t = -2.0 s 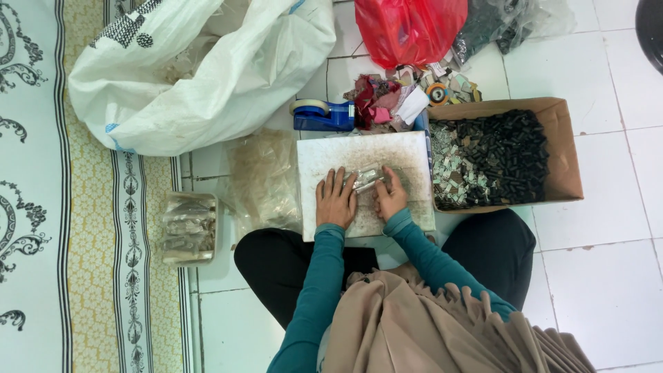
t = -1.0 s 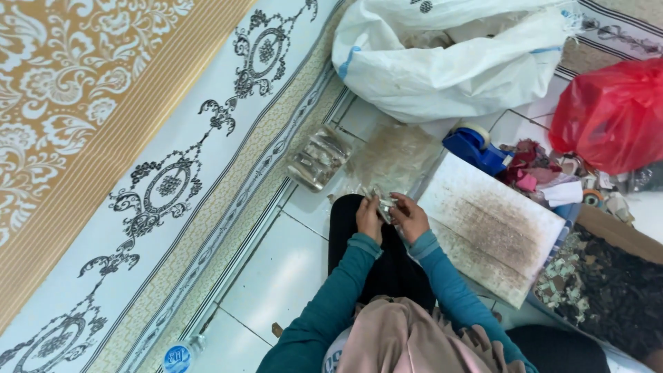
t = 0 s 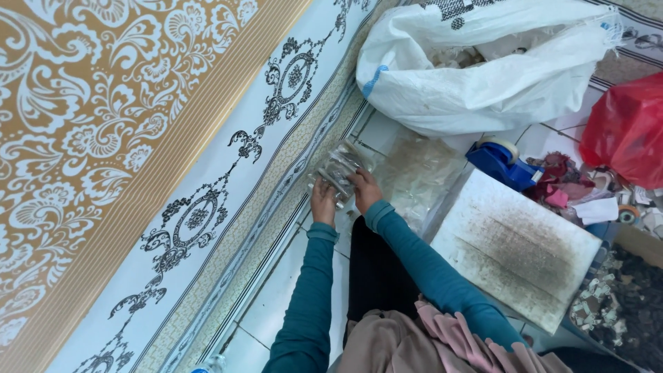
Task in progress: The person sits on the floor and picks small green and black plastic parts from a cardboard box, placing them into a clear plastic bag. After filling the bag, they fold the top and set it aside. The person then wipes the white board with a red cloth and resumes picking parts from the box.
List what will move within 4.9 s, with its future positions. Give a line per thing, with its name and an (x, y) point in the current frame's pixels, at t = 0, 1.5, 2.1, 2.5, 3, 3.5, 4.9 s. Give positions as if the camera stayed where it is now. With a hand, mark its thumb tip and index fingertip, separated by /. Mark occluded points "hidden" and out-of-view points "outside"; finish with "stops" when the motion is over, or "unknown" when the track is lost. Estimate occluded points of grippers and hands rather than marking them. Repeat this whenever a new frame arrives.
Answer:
red and pink cloth: (559, 180) (562, 174) outside outside (593, 287) (509, 262) (502, 295)
left hand: (333, 184)/(318, 174) (472, 228)/(478, 226) (472, 228)/(479, 225) (568, 237)/(566, 270) (578, 290)/(600, 293) (502, 213)/(521, 198) (492, 262)/(518, 266)
right hand: (355, 184)/(348, 174) (532, 187)/(538, 185) outside outside (594, 282)/(588, 254) (536, 312)/(542, 279) (506, 262)/(510, 241)

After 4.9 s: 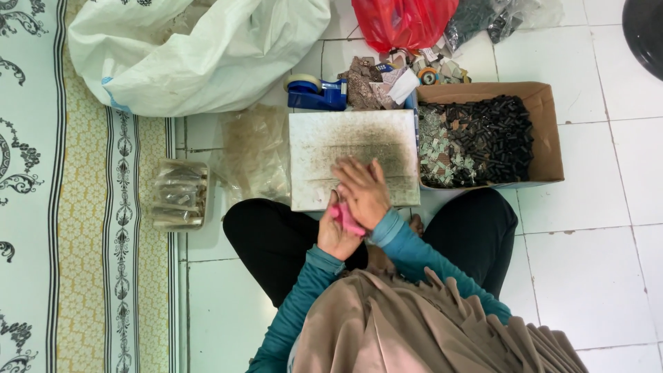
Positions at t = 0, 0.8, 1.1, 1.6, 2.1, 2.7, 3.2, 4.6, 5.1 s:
red and pink cloth: (347, 216) (346, 212) (324, 198) (338, 206) (341, 201) (361, 192) (376, 112) (366, 76) (366, 76)
left hand: (334, 192)/(356, 181) (343, 196)/(333, 180) (304, 185)/(312, 174) (330, 190)/(342, 192) (329, 184)/(334, 175) (355, 188)/(367, 185) (333, 191)/(348, 185) (403, 183)/(405, 174) (395, 184)/(399, 175)
right hand: (338, 187)/(331, 168) (343, 200)/(344, 180) (334, 217)/(330, 208) (342, 215)/(333, 208) (343, 213)/(342, 204) (360, 170)/(358, 180) (387, 87)/(386, 97) (487, 155)/(487, 148) (447, 158)/(443, 154)

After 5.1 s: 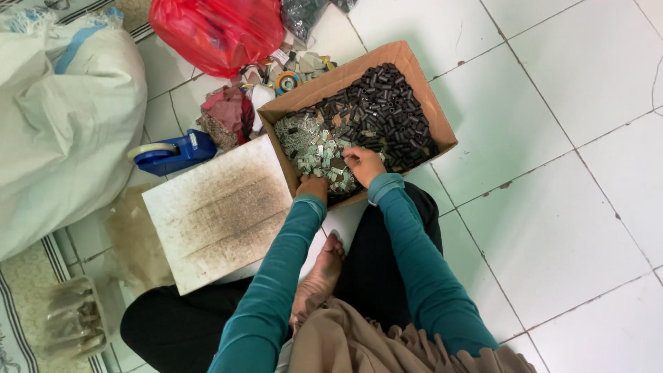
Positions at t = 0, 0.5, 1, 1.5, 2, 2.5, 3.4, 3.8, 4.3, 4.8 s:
left hand: (318, 198)/(320, 186) (328, 192)/(329, 185) (333, 191)/(331, 183) (331, 183)/(334, 174) (327, 164)/(331, 154) (326, 152)/(334, 157) (333, 162)/(339, 157) (330, 161)/(338, 156) stops
right hand: (347, 158)/(344, 153) (341, 188)/(337, 181) (339, 191)/(340, 191) (340, 181)/(342, 178) (341, 167)/(340, 156) (343, 169)/(337, 157) (342, 164)/(339, 151) (347, 163)/(342, 150) (343, 162)/(340, 151) (348, 167)/(345, 142)

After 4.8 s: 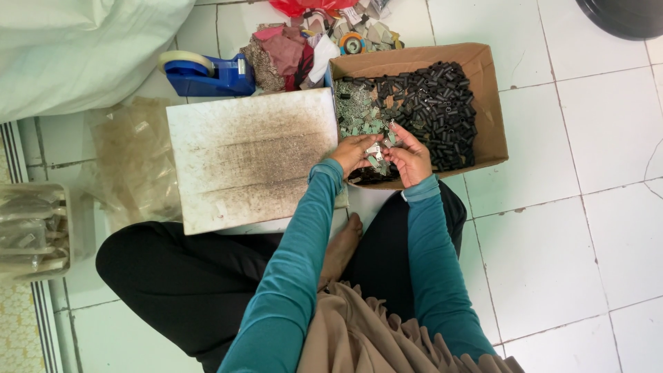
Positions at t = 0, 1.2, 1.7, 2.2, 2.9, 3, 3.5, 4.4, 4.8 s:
bunch of small silvery-green parts: (378, 156) (378, 157) (378, 155) (379, 155) (375, 153) (360, 150) (234, 153) (226, 147) (226, 147)
left hand: (375, 136)/(380, 136) (376, 130)/(381, 138) (374, 131)/(379, 139) (373, 129)/(377, 137) (363, 129)/(375, 129) (344, 135)/(357, 130) (207, 141)/(218, 133) (368, 133)/(372, 126) (361, 173)/(356, 159)
right hand: (390, 151)/(394, 126) (393, 143)/(392, 127) (403, 137)/(404, 120) (386, 145)/(383, 128) (392, 140)/(388, 128) (377, 144)/(374, 133) (250, 147)/(243, 137) (398, 151)/(394, 140) (381, 155)/(375, 142)

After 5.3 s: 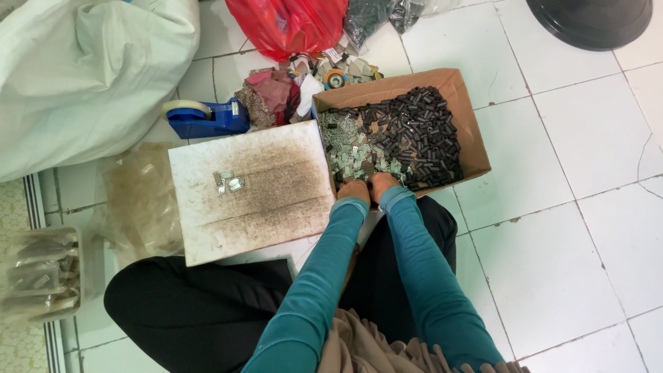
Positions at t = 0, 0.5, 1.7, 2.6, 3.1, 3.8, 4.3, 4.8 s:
left hand: (359, 194)/(358, 192) (360, 195)/(355, 188) (359, 157)/(354, 159) (364, 156)/(360, 157) stops
right hand: (373, 190)/(373, 190) (369, 191)/(372, 193) (374, 169)/(370, 157) (378, 163)/(377, 151) (380, 161)/(380, 150) (373, 163)/(370, 153) (378, 160)/(376, 149) (384, 158)/(382, 148)

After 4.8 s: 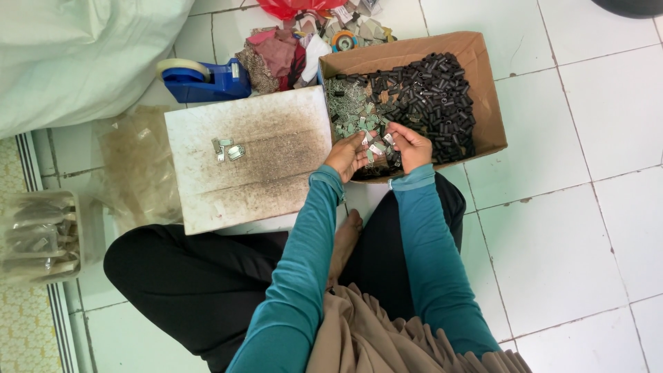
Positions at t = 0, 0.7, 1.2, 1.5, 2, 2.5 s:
bunch of small silvery-green parts: (376, 146) (337, 141) (261, 140) (257, 140) (248, 138) (248, 138)
left hand: (366, 130)/(368, 132) (322, 135)/(330, 128) (240, 136)/(251, 132) (232, 133)/(237, 129) (357, 140)/(358, 127) (349, 143)/(344, 134)
right hand: (393, 134)/(392, 123) (339, 150)/(343, 130) (260, 139)/(251, 126) (269, 135)/(261, 124) (370, 143)/(372, 133) (365, 144)/(359, 133)

